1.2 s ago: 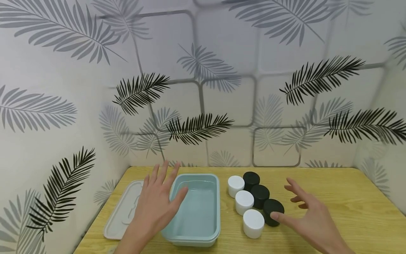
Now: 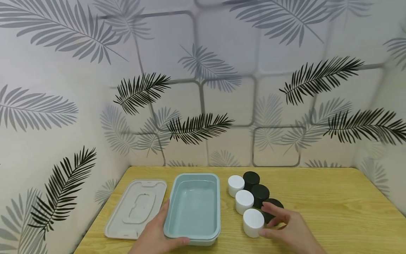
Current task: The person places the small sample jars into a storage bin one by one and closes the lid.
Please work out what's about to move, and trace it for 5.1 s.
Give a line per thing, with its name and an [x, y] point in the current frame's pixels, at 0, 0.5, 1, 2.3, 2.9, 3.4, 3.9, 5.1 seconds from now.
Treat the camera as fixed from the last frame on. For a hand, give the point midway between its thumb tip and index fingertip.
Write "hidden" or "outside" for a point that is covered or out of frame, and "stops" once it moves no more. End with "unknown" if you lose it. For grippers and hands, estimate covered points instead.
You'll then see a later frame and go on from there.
small white jar: [253, 223] [253, 223] [254, 221] [254, 225] [253, 222] [249, 209] [234, 189] [190, 182]
right hand: [257, 209] [255, 210] [252, 210] [250, 213] [248, 212] [246, 198] [232, 179] [192, 175]

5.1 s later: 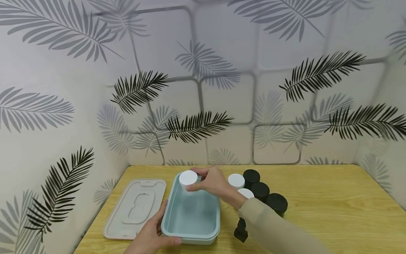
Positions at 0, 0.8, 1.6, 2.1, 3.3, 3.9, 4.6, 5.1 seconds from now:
small white jar: [188, 181] [184, 187] [186, 189] [186, 189] [188, 190] stops
right hand: [190, 174] [186, 178] [187, 181] [188, 182] [191, 181] [199, 176] [244, 191] [249, 199]

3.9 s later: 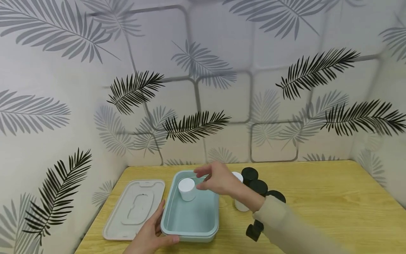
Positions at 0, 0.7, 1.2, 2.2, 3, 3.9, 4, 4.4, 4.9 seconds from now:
small black jar: [276, 197] [276, 197] [276, 197] [276, 197] [276, 197] [278, 204] [279, 203] [276, 195] [241, 177]
right hand: [197, 175] [242, 189] [248, 197] [260, 189] [272, 192] [270, 191] [271, 191] [268, 182] [237, 166]

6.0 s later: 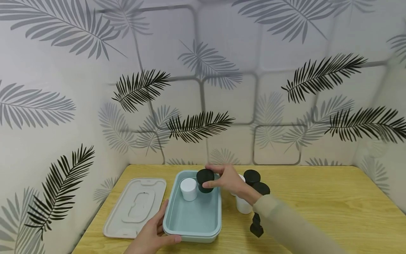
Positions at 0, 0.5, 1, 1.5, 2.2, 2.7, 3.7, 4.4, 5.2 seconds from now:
small black jar: [205, 181] [206, 184] [205, 185] [204, 186] [205, 189] stops
right hand: [205, 171] [204, 175] [204, 176] [204, 177] [205, 180] [206, 181] [206, 180] [252, 168] [260, 183]

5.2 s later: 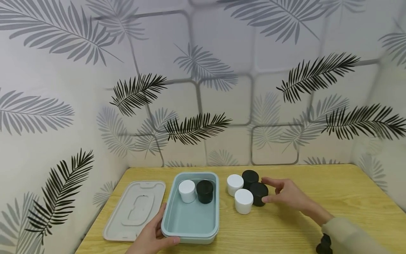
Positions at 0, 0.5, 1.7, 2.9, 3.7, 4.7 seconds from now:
small black jar: [258, 194] [258, 194] [261, 193] [242, 181] [204, 190] [185, 196]
right hand: [258, 183] [256, 184] [257, 183] [240, 172] [204, 180] [188, 187]

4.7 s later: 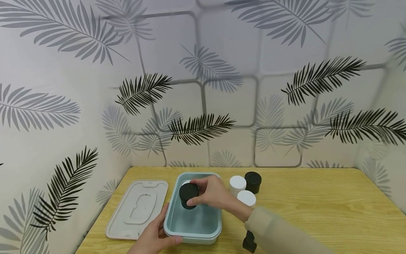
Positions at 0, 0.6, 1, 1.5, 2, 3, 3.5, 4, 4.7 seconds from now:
small black jar: [189, 195] [187, 199] [186, 200] [185, 202] [185, 202] [185, 207] stops
right hand: [191, 186] [188, 189] [187, 190] [186, 192] [185, 193] [186, 198] [188, 197] [189, 194] [215, 173]

